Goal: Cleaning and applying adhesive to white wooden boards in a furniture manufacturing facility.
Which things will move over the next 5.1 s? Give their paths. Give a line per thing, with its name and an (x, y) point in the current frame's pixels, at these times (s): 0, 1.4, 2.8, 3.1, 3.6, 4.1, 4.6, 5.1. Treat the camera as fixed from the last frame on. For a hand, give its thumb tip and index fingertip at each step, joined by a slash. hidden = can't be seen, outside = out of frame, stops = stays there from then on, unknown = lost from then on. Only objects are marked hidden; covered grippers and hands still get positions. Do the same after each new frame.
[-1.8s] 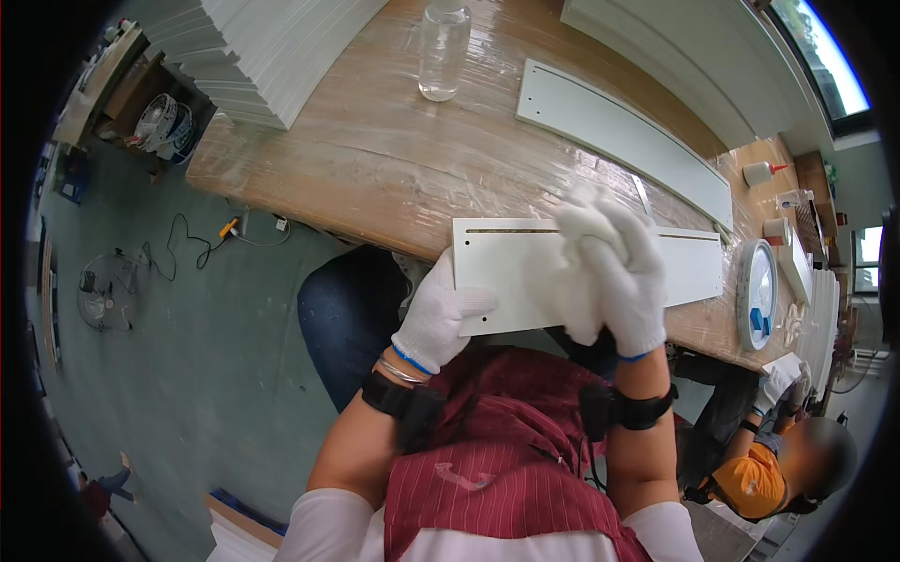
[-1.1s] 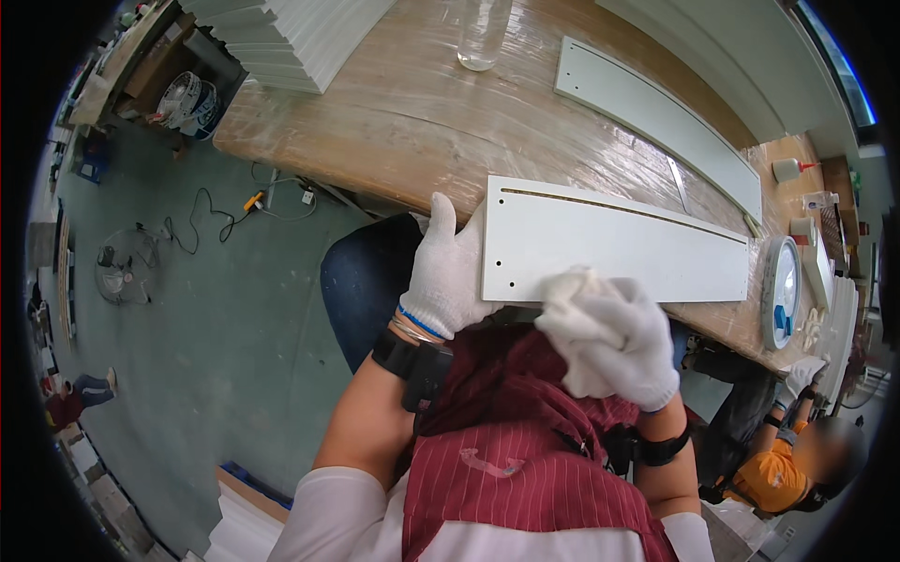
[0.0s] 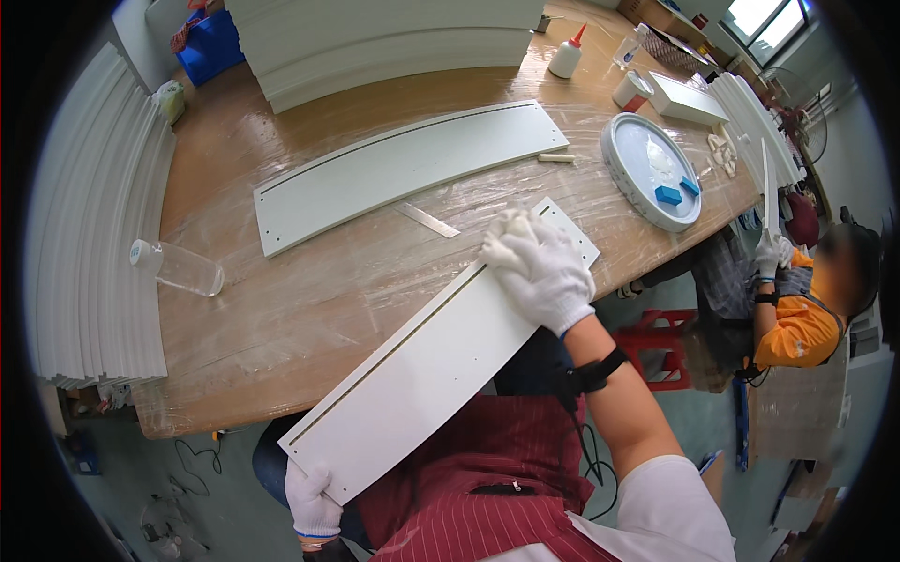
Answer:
white grooved wooden board: (443, 358) (438, 369) (446, 324) (430, 336) (431, 338) (394, 344) (421, 358) (476, 274)
white wiping cloth: (509, 236) (505, 225) (447, 341) (448, 313) (311, 356) (412, 360) (414, 360) (325, 375)
left hand: (325, 468)/(309, 432) (312, 473)/(297, 442) (282, 455)/(277, 421) (275, 444)/(284, 421) (272, 420)/(310, 390) (344, 381)/(362, 365) (350, 415)/(323, 383) (300, 412)/(290, 396)
right hand: (502, 265)/(503, 249) (512, 250)/(498, 241) (491, 345)/(481, 316) (474, 336)/(472, 311) (355, 384)/(332, 359) (449, 376)/(412, 343) (422, 370)/(402, 364) (346, 369)/(320, 350)

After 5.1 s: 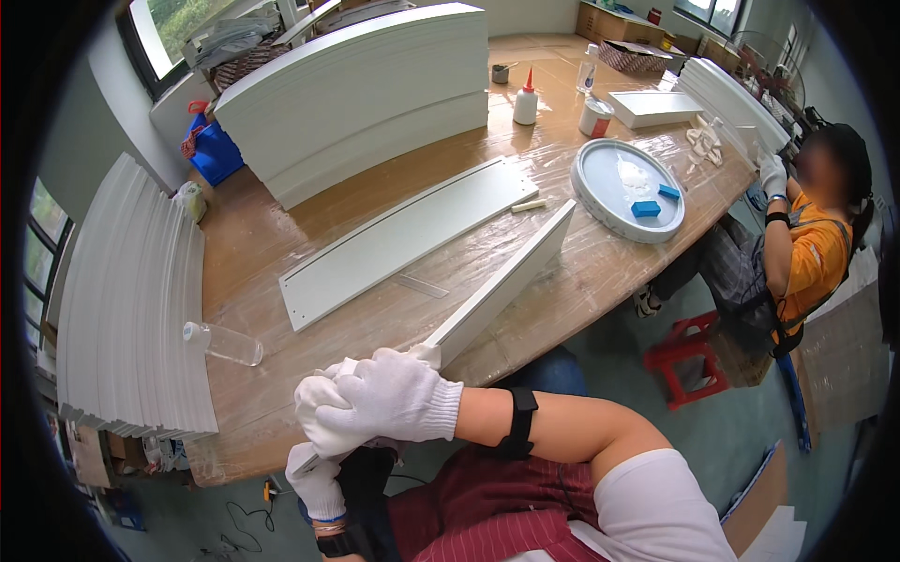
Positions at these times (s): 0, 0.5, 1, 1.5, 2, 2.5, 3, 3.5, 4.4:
white grooved wooden board: (471, 326) (407, 384) (384, 402) (356, 414) (348, 419) (103, 347) (85, 284) (90, 267) (82, 251)
white wiping cloth: (326, 407) (486, 219) (329, 421) (526, 259) (532, 260) stops
left hand: (332, 457)/(322, 443) (269, 507)/(254, 485) (270, 546)/(255, 515) (255, 532)/(236, 499) (259, 540)/(242, 519) unknown
right hand: (355, 411)/(333, 397) (505, 245)/(484, 208) (373, 444)/(341, 408) (520, 242)/(524, 206) (412, 397)/(405, 351) (259, 345)/(214, 326) (553, 311)/(546, 306) (501, 350)/(495, 347) (521, 362)/(518, 355)

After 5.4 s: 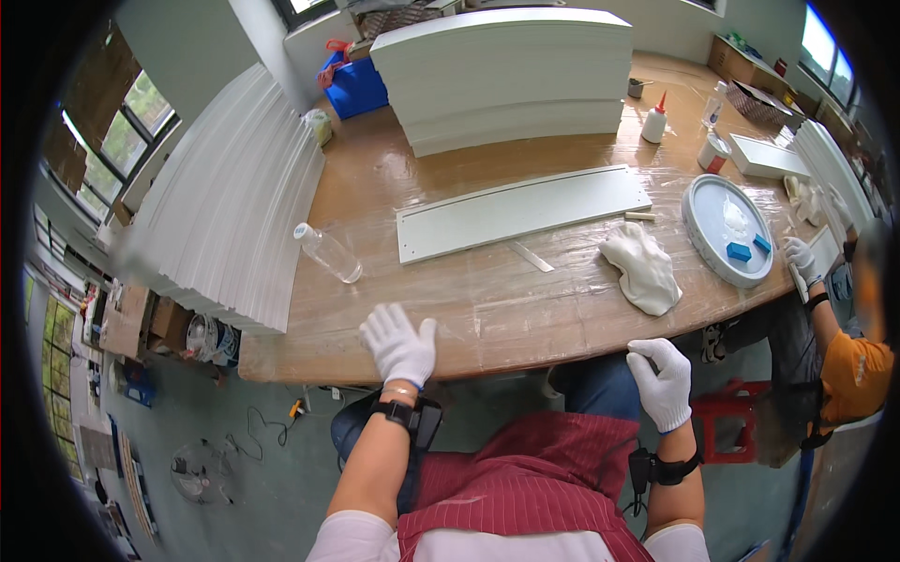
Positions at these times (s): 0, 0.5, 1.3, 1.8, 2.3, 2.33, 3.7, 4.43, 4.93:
white grooved wooden board: (523, 208) (523, 208) (523, 208) (523, 208) (523, 208) (523, 208) (531, 215) (491, 292) (447, 348)
white wiping cloth: (643, 268) (643, 268) (643, 268) (643, 268) (643, 268) (643, 268) (643, 268) (643, 268) (660, 255)
flat metal scraper blade: (532, 256) (532, 256) (532, 256) (532, 256) (532, 256) (532, 256) hidden (572, 302) (597, 223)
left hand: (430, 321)/(393, 304) (500, 365)/(497, 369) (501, 556)/(508, 553) outside (461, 552)/(473, 552) (453, 544)/(468, 546) (436, 237)/(410, 219) (376, 380)/(353, 370) (294, 436)/(296, 410)
right hand: (633, 357)/(636, 346) (622, 340)/(615, 326) (510, 364)/(505, 357) (519, 335)/(513, 330) (515, 317)/(515, 311) (518, 319)/(518, 314) (525, 300)/(527, 298) (576, 315)/(580, 312) (643, 234)/(654, 219)

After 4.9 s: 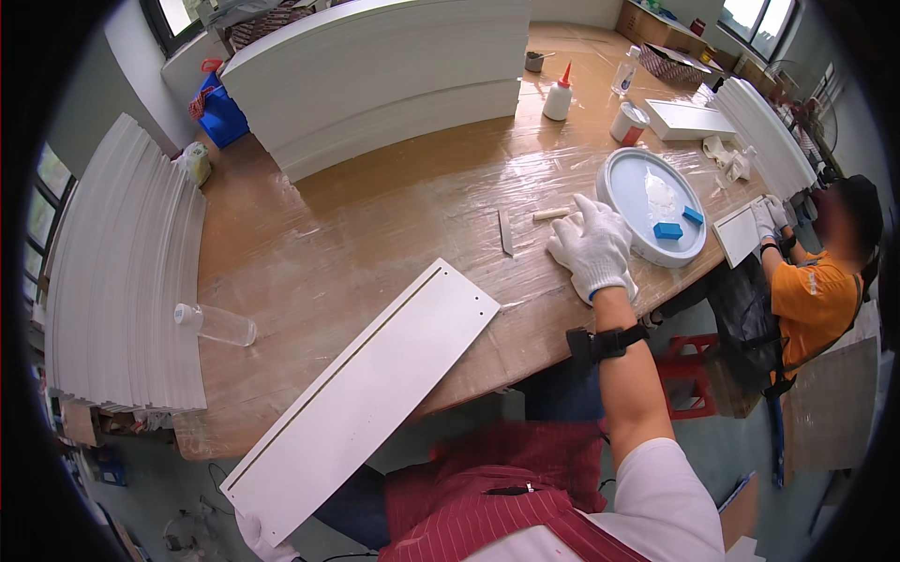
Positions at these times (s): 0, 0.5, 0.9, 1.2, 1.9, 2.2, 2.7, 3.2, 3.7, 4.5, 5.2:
white grooved wooden board: (363, 400) (459, 359) (460, 356) (458, 365) (467, 373) (478, 361) (460, 376) (452, 375) (463, 369) (460, 372) (448, 375)
white wiping cloth: (579, 253) (575, 272) (404, 419) (485, 315) (625, 298) (376, 388) (570, 260) (354, 259) stops
flat metal scraper blade: (505, 232) (505, 232) (505, 232) (505, 232) (505, 232) (505, 232) (505, 232) (496, 214) (592, 258) (569, 265) (549, 281)
left hand: (252, 512)/(245, 484) (317, 408)/(322, 389) (283, 410)/(326, 389) (293, 409)/(329, 382) (322, 425)/(319, 395) (302, 420)/(306, 398) (303, 421)/(309, 403) (308, 424)/(313, 406) (304, 423)/(310, 405) (300, 424)/(306, 404) (318, 415)/(322, 388)
right hand: (558, 231)/(569, 212) (551, 301)/(562, 279) (405, 423)/(395, 401) (472, 328)/(483, 302) (605, 314)/(603, 295) (371, 398)/(363, 372) (584, 230)/(576, 211) (505, 229)/(512, 226) (583, 269)/(587, 262) (563, 279)/(568, 273) (550, 296)/(556, 285)

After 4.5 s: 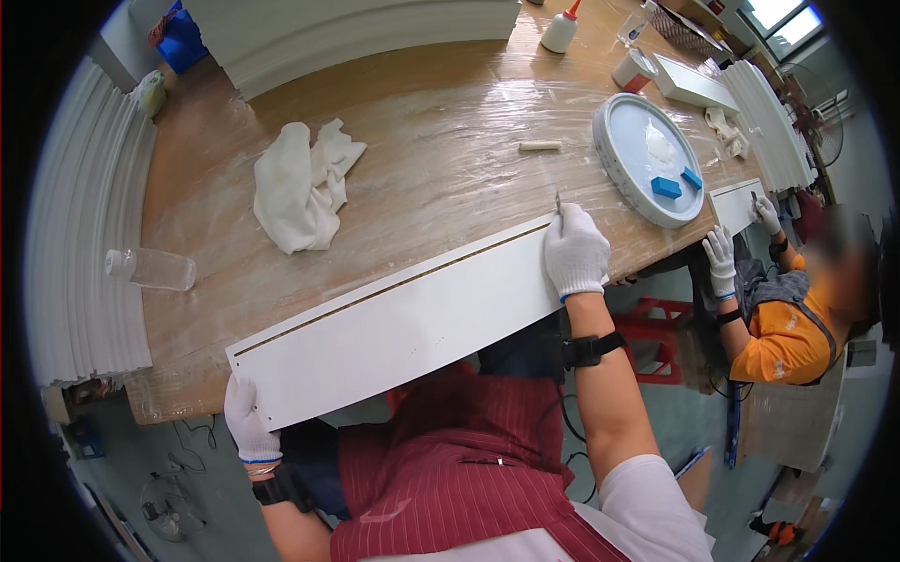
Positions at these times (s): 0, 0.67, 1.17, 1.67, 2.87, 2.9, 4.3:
white grooved wooden board: (422, 320) (450, 305) (457, 298) (465, 290) (459, 284) (458, 285) (449, 279)
flat metal scraper blade: (558, 207) (532, 222) (356, 281) hidden hidden hidden hidden
left hand: (245, 379)/(251, 355) (262, 369)/(267, 336) (259, 372)/(270, 337) (242, 371)/(280, 327) (301, 400)/(324, 400) (302, 401)/(325, 401) (268, 394)/(324, 376)
right hand: (549, 221)/(554, 215) (532, 239)/(539, 227) (372, 297)/(369, 275) (291, 337)/(283, 318) (305, 363)/(288, 353) (309, 369)/(288, 360) (328, 418)/(315, 416)

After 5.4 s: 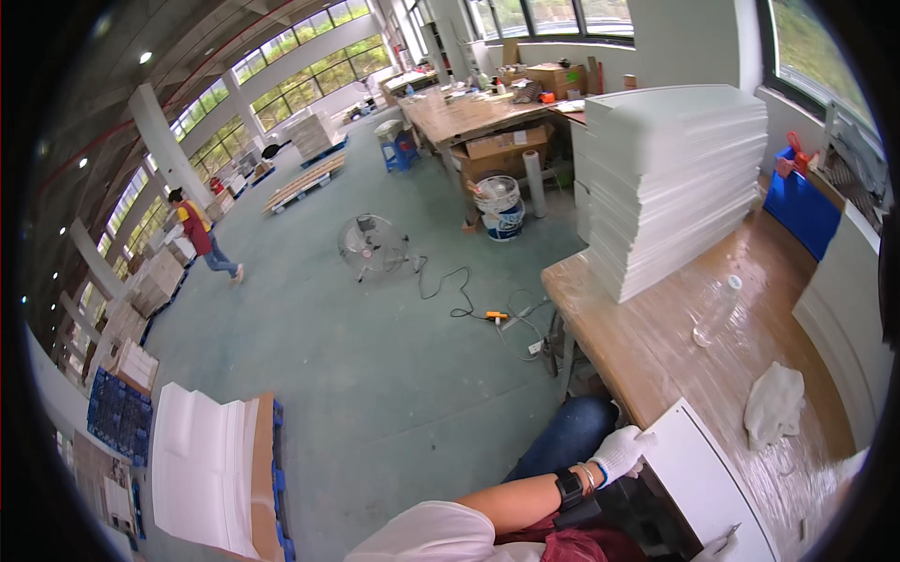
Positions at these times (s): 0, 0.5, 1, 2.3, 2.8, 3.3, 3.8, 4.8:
flat metal scraper blade: (733, 531) hidden (741, 552) hidden hidden hidden hidden hidden
left hand: (655, 438)/(646, 450) (688, 460)/(700, 428) (717, 516)/(742, 485) (701, 517)/(727, 484) (675, 447)/(684, 407) unknown

